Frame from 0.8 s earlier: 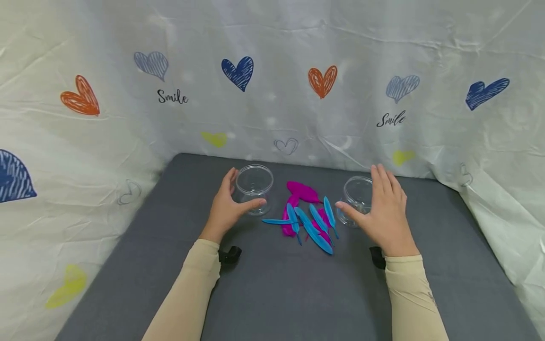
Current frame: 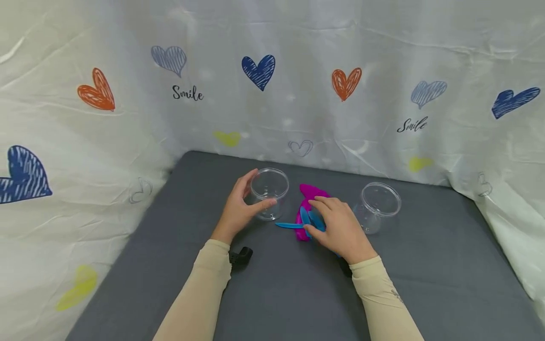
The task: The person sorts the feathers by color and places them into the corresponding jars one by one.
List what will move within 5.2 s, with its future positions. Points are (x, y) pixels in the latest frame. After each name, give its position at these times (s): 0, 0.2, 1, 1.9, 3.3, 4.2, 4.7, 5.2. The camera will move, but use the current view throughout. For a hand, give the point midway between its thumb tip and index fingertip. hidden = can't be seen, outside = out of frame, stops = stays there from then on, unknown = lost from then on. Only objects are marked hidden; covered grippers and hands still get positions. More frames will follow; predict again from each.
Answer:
blue feather: hidden hidden hidden (328, 215) (271, 179) (274, 195) (269, 206) (269, 206)
right hand: (291, 213) (294, 217) (301, 226) (311, 222) (240, 159) (243, 178) (258, 186) (296, 207)

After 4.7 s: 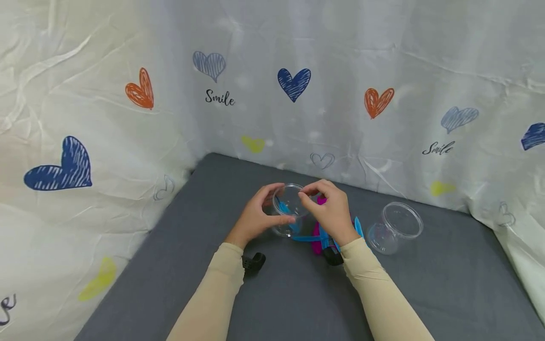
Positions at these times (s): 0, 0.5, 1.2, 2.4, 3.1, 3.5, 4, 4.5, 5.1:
blue feather: (359, 228) (359, 228) (359, 228) (369, 237) (362, 232) (341, 219) (322, 205) (303, 195) (300, 196)
right hand: (283, 193) (319, 217) (354, 251) (361, 260) (359, 254) (344, 241) (324, 212) (310, 202) (307, 201)

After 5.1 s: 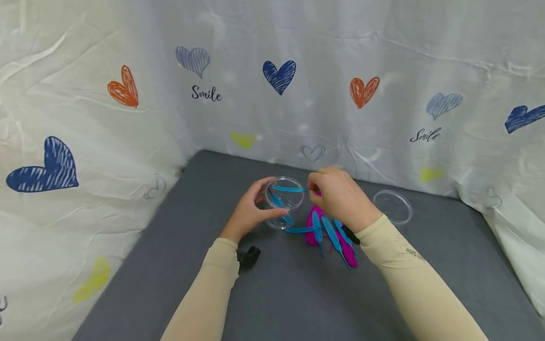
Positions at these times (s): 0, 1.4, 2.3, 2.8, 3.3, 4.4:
blue feather: (289, 189) (280, 202) hidden hidden hidden hidden
blue feather: (301, 230) (301, 230) (302, 229) (303, 228) (317, 216) (303, 187)
right hand: (297, 194) (297, 199) (308, 225) (310, 223) (327, 214) (317, 186)

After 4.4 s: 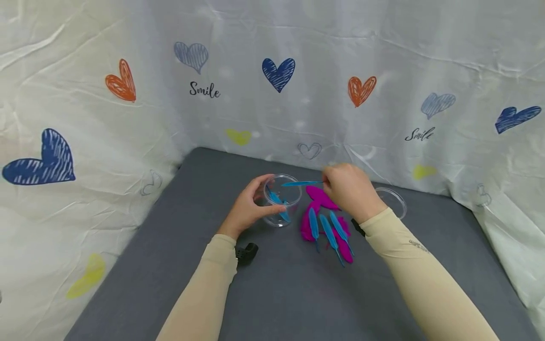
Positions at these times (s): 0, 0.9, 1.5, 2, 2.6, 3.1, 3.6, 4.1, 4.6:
blue feather: (301, 184) (290, 180) (287, 184) (280, 193) (282, 199) stops
right hand: (315, 183) (296, 181) (287, 178) (276, 180) (298, 187) (322, 213) (338, 236) (336, 243) (336, 244)

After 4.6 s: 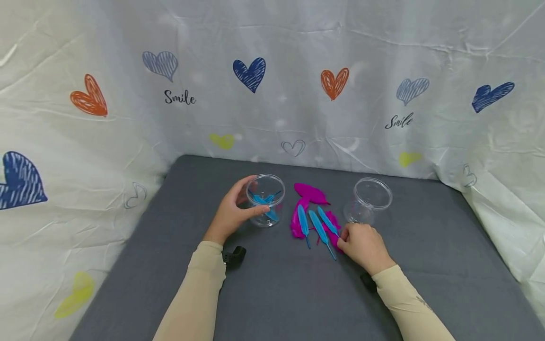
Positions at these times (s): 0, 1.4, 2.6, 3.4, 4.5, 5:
blue feather: (328, 222) (312, 205) (272, 186) (262, 195) hidden hidden
right hand: (325, 239) (318, 220) (279, 186) (263, 189) (302, 225) (315, 250)

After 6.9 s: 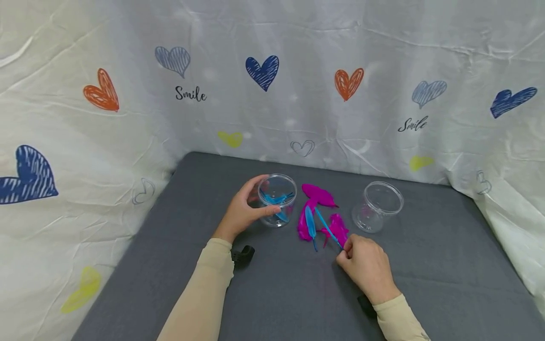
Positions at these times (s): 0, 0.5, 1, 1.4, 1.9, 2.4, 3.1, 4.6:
blue feather: (327, 226) (326, 213) (314, 190) (290, 186) (283, 190) (278, 194) hidden hidden
right hand: (329, 251) (336, 235) (331, 203) (312, 190) (294, 188) (284, 188) (284, 189) (304, 246)

